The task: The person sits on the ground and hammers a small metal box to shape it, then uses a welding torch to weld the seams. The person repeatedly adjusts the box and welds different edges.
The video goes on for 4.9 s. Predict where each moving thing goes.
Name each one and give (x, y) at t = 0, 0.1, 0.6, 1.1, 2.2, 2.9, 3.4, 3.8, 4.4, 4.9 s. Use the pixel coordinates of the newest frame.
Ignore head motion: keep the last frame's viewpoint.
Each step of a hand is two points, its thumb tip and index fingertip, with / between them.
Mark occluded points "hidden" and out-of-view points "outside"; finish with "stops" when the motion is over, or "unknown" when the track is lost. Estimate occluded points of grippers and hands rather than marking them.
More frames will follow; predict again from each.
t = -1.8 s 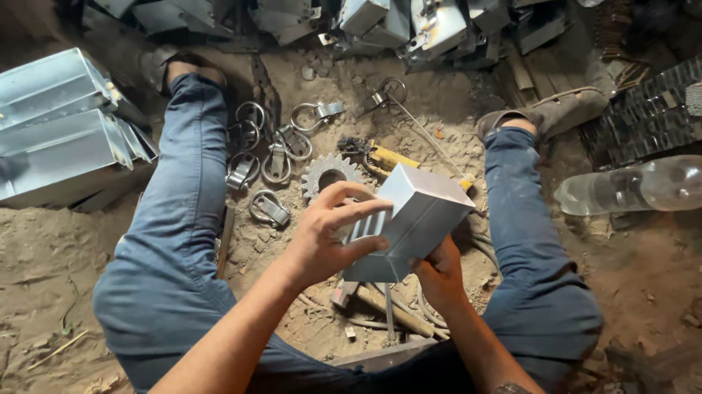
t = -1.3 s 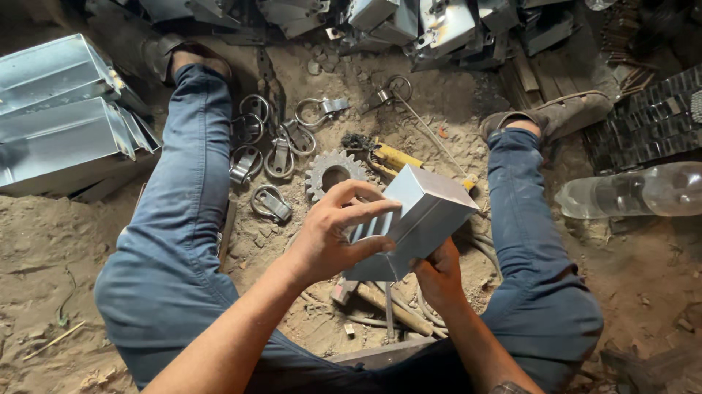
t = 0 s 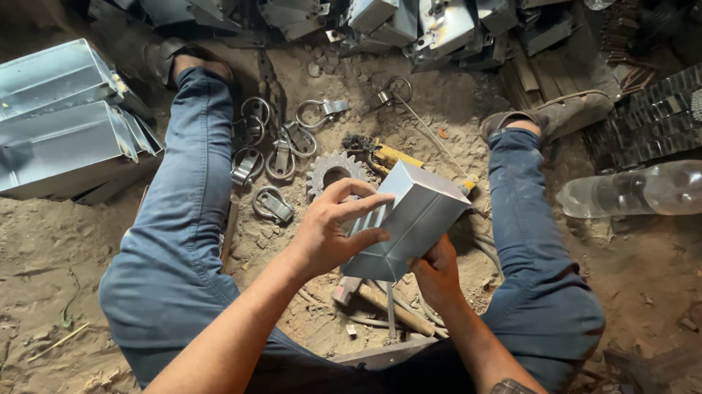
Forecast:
small sheet-metal box: (406, 221) (406, 221) (407, 221) (398, 221) (379, 229) (313, 188) (314, 186) (315, 186) (321, 183) (323, 181)
ball-peen hammer: (391, 301) (391, 301) (391, 301) (391, 301) (391, 301) (391, 301) (395, 305) (416, 381) outside (379, 347)
left hand: (384, 240)/(392, 200) (385, 239)/(393, 199) (385, 238)/(394, 199) (381, 221)/(380, 177) (359, 247)/(381, 213) (324, 206)/(342, 170) (334, 211)/(348, 172) (333, 198)/(351, 169) (335, 202)/(354, 169) (334, 193)/(357, 167)
right hand: (411, 257)/(414, 229) (411, 257)/(413, 228) (411, 257)/(414, 228) (416, 263)/(411, 223) (426, 226)/(396, 239) (383, 284)/(393, 272) (387, 269)/(395, 263) (409, 254)/(397, 270) (459, 302)/(449, 294) (400, 250)/(405, 259)

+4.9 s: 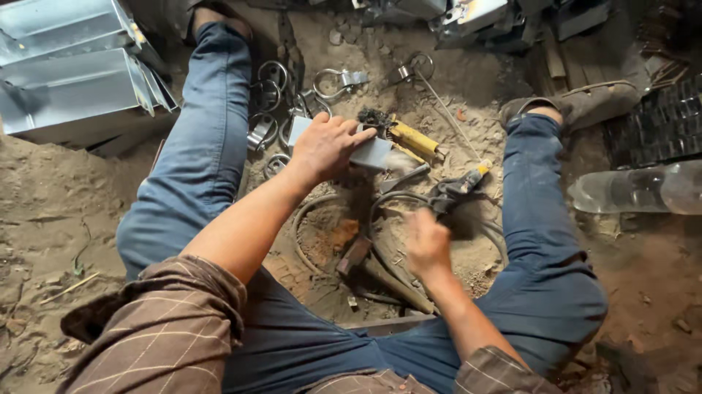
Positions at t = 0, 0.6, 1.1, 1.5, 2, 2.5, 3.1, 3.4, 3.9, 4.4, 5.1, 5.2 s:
small sheet-metal box: (340, 142) (337, 145) (339, 145) (337, 147) (335, 149) (384, 191) (374, 206) (347, 153) (342, 153) (342, 150) (366, 153) (388, 147)
ball-peen hammer: (408, 192) (449, 175) (430, 166) (424, 153) (447, 192) (503, 196) (602, 200) (551, 185) (462, 169) (454, 198) (494, 218) (481, 213)
left hand: (349, 155)/(373, 130) (362, 122)/(345, 141) (363, 123)/(344, 143) (363, 124)/(344, 142) (360, 125)/(340, 143) (376, 175)/(366, 183) (378, 179)/(402, 172) (363, 162)/(380, 141) (363, 157)/(376, 135) (362, 155)/(375, 135) (363, 141)/(377, 120) (362, 135)/(369, 115)
right hand: (410, 212)/(413, 223) (450, 211)/(436, 223) (427, 201)/(420, 208) (428, 181)/(422, 193) (439, 212)/(430, 231) (441, 195)/(423, 209) (407, 218)/(426, 198) (442, 198)/(432, 207) (419, 195)/(416, 205) (416, 212)/(417, 220) (469, 215)/(454, 233) (477, 211)/(462, 229)

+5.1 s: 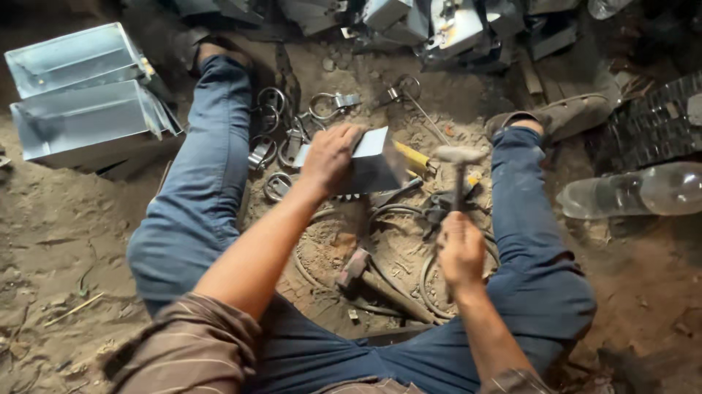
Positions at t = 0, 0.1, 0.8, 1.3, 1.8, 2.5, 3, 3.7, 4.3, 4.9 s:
small sheet-metal box: (356, 162) (376, 156) (378, 171) (379, 171) (381, 175) (377, 169) (348, 166) (350, 168) (349, 167) (361, 172)
ball-peen hammer: (458, 195) (465, 189) (386, 149) (382, 139) (404, 179) (415, 184) (524, 190) (433, 176) (402, 197) (426, 223)
left hand: (353, 151)/(365, 131) (351, 145)/(358, 126) (354, 165)/(355, 151) (350, 164)/(352, 150) (351, 166)/(354, 149) (350, 162)/(352, 146) (322, 162)/(336, 141) (324, 162)/(335, 142) (330, 159)/(340, 144) (341, 167)/(342, 145)
right hand: (456, 216)/(444, 234) (463, 210)/(450, 229) (401, 180)/(406, 189) (394, 164)/(395, 168) (411, 202)/(412, 210) (422, 221)/(418, 238) (516, 224)/(493, 243) (441, 202)/(434, 226) (416, 215)/(416, 228) (431, 239)/(425, 257)

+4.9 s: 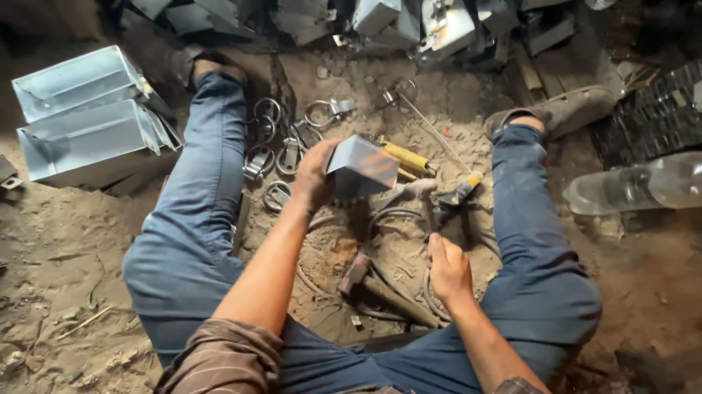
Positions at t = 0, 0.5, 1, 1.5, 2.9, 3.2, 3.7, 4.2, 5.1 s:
small sheet-metal box: (361, 169) (336, 157) (336, 155) (336, 158) (324, 171) (320, 157) (319, 155) (321, 156) (327, 165)
ball-peen hammer: (429, 217) (402, 203) (403, 183) (428, 194) (419, 180) (426, 178) (380, 196) (425, 185) (429, 179)
left hand: (340, 164)/(340, 142) (349, 159)/(360, 143) (349, 158)/(359, 142) (347, 159)/(358, 143) (324, 149)/(319, 155) (332, 154)/(343, 135) (336, 152)/(345, 133) (335, 155)/(344, 137) (344, 155)/(339, 139)
right hand: (435, 233)/(430, 251) (415, 222)/(411, 226) (409, 199)/(409, 212) (419, 211)/(424, 225) (424, 200)/(426, 174) (425, 205)/(430, 179) (395, 223)/(392, 197) (426, 212)/(432, 185) (428, 205)/(437, 178)

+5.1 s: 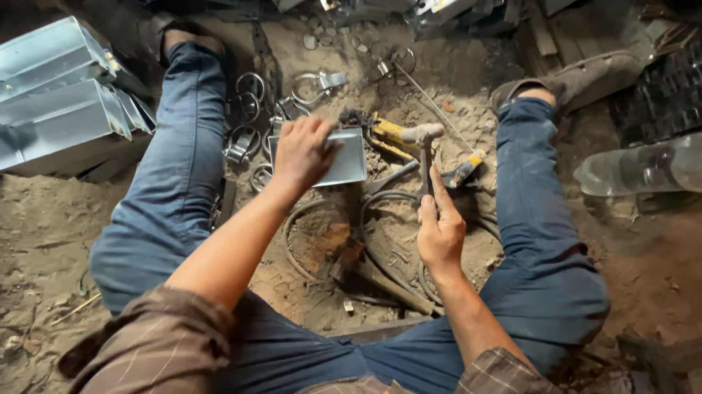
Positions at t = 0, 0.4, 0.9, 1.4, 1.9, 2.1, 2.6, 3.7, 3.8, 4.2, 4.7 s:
small sheet-metal box: (320, 156) (320, 159) (318, 164) (316, 164) (318, 170) (314, 171) (310, 158) (337, 141) (339, 135) (333, 140) (310, 146)
ball-peen hammer: (426, 170) (413, 179) (375, 181) (371, 173) (411, 185) (400, 213) (395, 190) (382, 219) (379, 228) (381, 247) (381, 247)
left hand: (338, 146)/(331, 129) (321, 159)/(326, 155) (334, 151)/(333, 148) (333, 152)/(332, 149) (335, 158)/(328, 154) (337, 161)/(328, 156) (328, 181)/(336, 141) (341, 179)/(338, 137) (338, 179)/(339, 137) (326, 178)/(332, 143) (320, 178)/(340, 143)
right hand: (425, 197)/(434, 168) (418, 202)/(426, 172) (393, 206)/(390, 174) (397, 190)/(397, 159) (410, 213)/(422, 181) (403, 227)/(409, 202) (409, 223)/(413, 196) (373, 257)/(387, 221) (372, 260)/(381, 229) (470, 186)/(477, 196) (460, 183)/(454, 189)

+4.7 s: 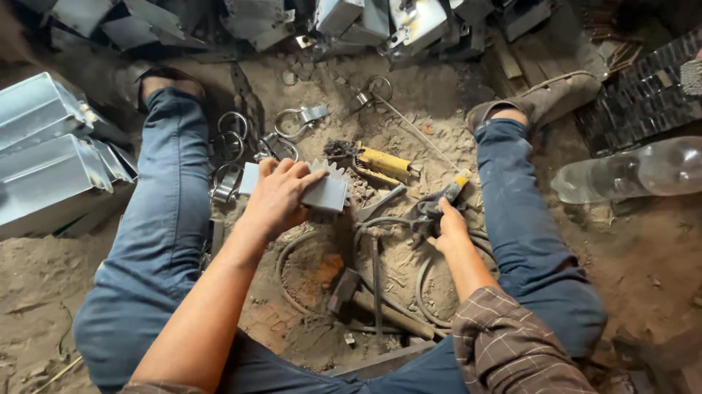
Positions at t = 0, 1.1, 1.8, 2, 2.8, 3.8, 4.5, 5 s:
small sheet-metal box: (296, 186) (269, 225) (269, 225) (269, 225) (269, 225) (299, 197) stops
yellow rag-wrapped welding electrode holder: (448, 195) (466, 274) (445, 309) (442, 326) (514, 309) (490, 379) (493, 384) (491, 391)
left hand: (306, 211)/(324, 174) (463, 289)/(467, 239) (446, 290)/(439, 246) (457, 318)/(424, 241) (428, 318)/(454, 277) (294, 201)/(298, 170) stops
right hand: (444, 199)/(438, 205) (429, 284)/(444, 264) (442, 282)/(464, 229) (446, 288)/(485, 227) (471, 275)/(498, 257) (446, 361)/(473, 322) stops

